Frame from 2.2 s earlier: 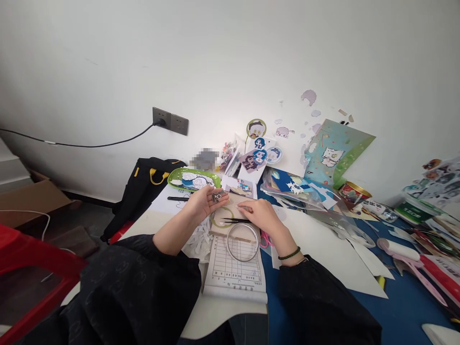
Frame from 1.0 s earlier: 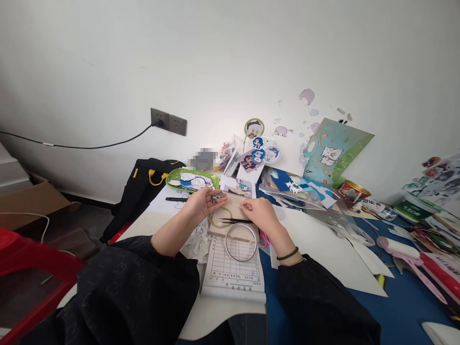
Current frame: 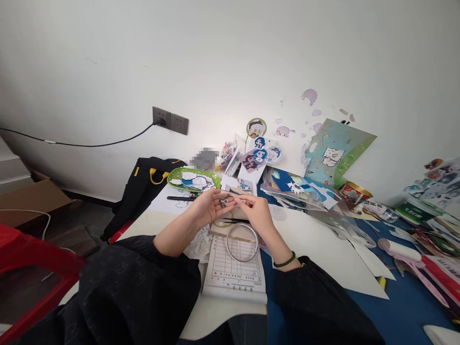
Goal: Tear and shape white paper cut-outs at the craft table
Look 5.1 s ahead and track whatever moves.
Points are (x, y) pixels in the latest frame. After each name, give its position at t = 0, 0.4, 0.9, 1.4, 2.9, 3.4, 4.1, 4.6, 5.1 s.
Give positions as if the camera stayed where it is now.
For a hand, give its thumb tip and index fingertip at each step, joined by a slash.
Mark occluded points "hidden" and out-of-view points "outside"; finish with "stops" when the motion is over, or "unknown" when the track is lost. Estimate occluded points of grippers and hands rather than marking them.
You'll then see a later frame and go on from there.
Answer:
small dark paper cut-outs: (223, 202) (224, 203) (224, 203) (223, 201) (210, 192) (209, 194) (209, 193) (210, 194) (216, 198)
left hand: (221, 192)/(227, 192) (221, 192)/(227, 192) (224, 193)/(226, 191) (221, 193)/(226, 192) (208, 187)/(212, 184) (208, 186)/(211, 183) (209, 185)/(212, 183) (208, 186)/(212, 183) (211, 188)/(219, 187)
right hand: (237, 200)/(232, 200) (235, 202)/(231, 201) (235, 202)/(233, 203) (252, 190)/(250, 192) (236, 185)/(232, 182) (235, 189)/(230, 190) (248, 182)/(243, 183) (248, 187)/(244, 186) (278, 243)/(272, 242)

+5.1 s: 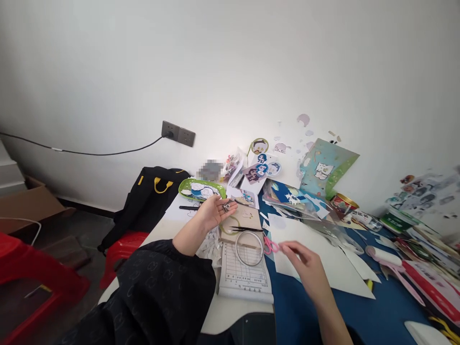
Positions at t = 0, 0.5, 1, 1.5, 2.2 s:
small dark paper cut-outs: (226, 207) (258, 242) (255, 254) stops
left hand: (221, 198)/(228, 197) (253, 226)/(262, 227) (248, 242)/(256, 238) stops
right hand: (283, 246)/(277, 247) (303, 267)/(297, 285) stops

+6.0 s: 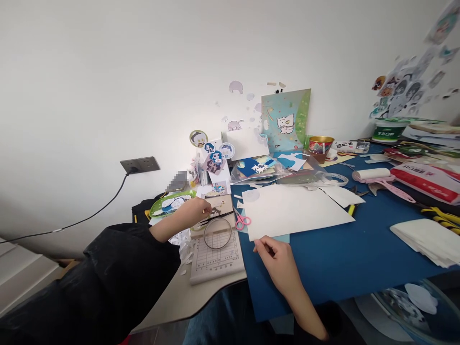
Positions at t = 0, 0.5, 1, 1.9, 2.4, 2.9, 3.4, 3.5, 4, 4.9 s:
yellow-green paper ring: (199, 222) (199, 222) (199, 222) (199, 222) (200, 219) (191, 217) (183, 216) (184, 218) (190, 219) (181, 203)
black tweezers: (218, 216) (218, 216) (218, 216) (218, 216) (218, 216) (218, 216) (218, 216) (218, 216) (203, 220) (206, 219)
right hand: (256, 241)/(257, 257) (256, 241)/(258, 257) (256, 241)/(257, 258) (256, 241)/(257, 258) (254, 241)/(257, 258) (253, 242)/(257, 258) (253, 244)/(257, 259) (253, 243)/(256, 258) (207, 222)/(203, 222) (208, 221)/(204, 220)

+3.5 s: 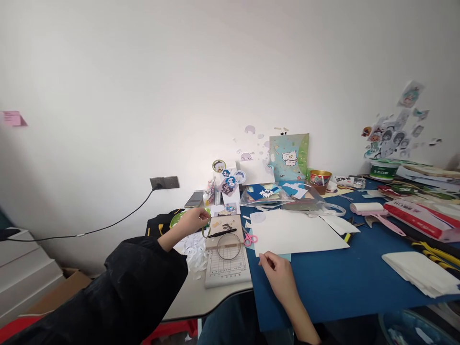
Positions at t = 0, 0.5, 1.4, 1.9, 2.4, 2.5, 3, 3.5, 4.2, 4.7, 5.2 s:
yellow-green paper ring: (206, 226) (210, 228) (205, 214) (217, 221) (218, 222) (219, 222) (227, 217) (240, 213) (241, 207) (240, 206) (237, 207)
left hand: (206, 221)/(209, 221) (209, 221)/(213, 221) (204, 211)/(204, 212) (211, 217)/(211, 219) (209, 216)/(212, 220) (210, 218)/(212, 220) (211, 218)/(211, 219) (210, 221)/(209, 223) stops
right hand: (260, 254)/(263, 270) (222, 234)/(218, 233) (222, 234)/(219, 233) (226, 215)/(223, 223) (224, 216)/(225, 219) (225, 216)/(225, 219) (232, 213)/(234, 215) (241, 215)/(242, 215) (240, 211)/(242, 212) stops

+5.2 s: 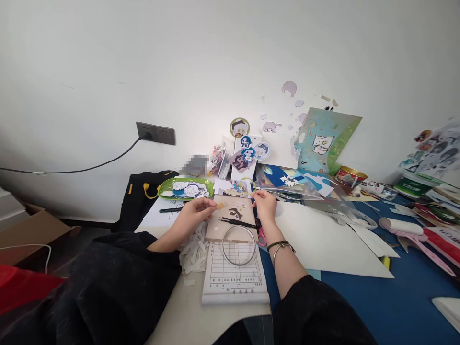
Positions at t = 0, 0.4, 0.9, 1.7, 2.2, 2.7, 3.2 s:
yellow-green paper ring: (248, 189) (247, 188) (220, 195) (192, 186) stops
left hand: (219, 206)/(216, 209) (219, 205)/(215, 208) (212, 196)/(211, 199) (183, 181)/(180, 185) (174, 183)/(174, 185) (207, 115)/(208, 122) (295, 199)/(298, 200)
right hand: (253, 194)/(252, 194) (252, 193)/(251, 194) (225, 201)/(225, 204) (238, 192)/(234, 194) (242, 192)/(239, 195) (289, 182)/(283, 196) (301, 198)/(295, 200)

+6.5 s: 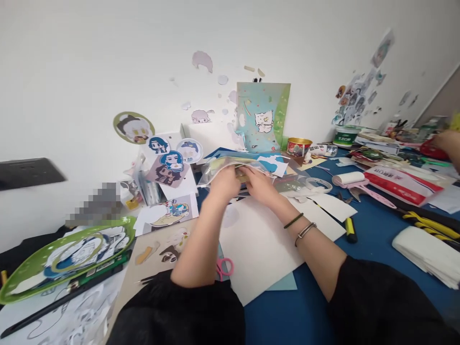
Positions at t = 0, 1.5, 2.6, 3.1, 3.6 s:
left hand: (234, 180)/(240, 165) (228, 183)/(231, 172) (227, 184)/(232, 178) (226, 184)/(230, 175) (223, 183)/(229, 173)
right hand: (251, 182)/(239, 168) (250, 174)/(236, 175) (249, 179)/(237, 180) unknown

